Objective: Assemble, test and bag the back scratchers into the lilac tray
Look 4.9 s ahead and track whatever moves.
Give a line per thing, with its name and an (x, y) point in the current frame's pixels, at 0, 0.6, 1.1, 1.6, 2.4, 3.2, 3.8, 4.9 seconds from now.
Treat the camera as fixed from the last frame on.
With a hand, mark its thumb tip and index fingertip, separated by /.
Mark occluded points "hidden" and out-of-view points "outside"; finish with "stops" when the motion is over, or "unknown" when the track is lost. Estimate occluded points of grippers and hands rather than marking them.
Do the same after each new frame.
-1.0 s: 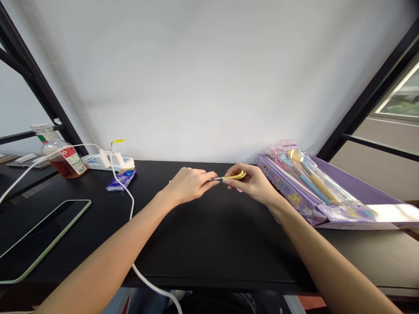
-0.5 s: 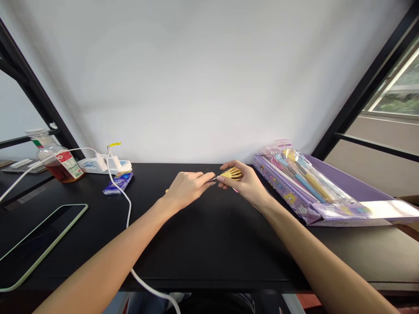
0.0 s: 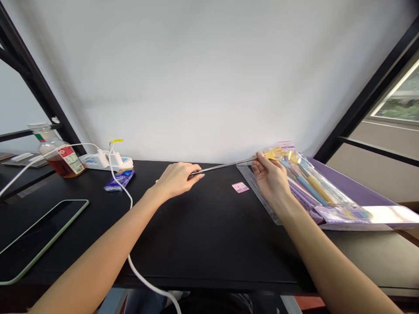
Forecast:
yellow telescopic back scratcher: (221, 167) (233, 165) (233, 164) (244, 166) (216, 167) (205, 172) (211, 172) (241, 164)
left hand: (202, 174)/(200, 176) (185, 168)/(186, 170) (206, 170)/(206, 170) (214, 172)/(213, 170) (210, 171)/(204, 174) (204, 173)/(204, 170) (215, 174)/(209, 175) (194, 166)/(193, 170)
right hand: (259, 151)/(264, 157) (320, 147)/(311, 157) (301, 142)/(281, 158) (319, 141)/(290, 156) (271, 150)/(263, 160) (247, 158)/(247, 171) (233, 162)/(236, 174) (299, 143)/(283, 158)

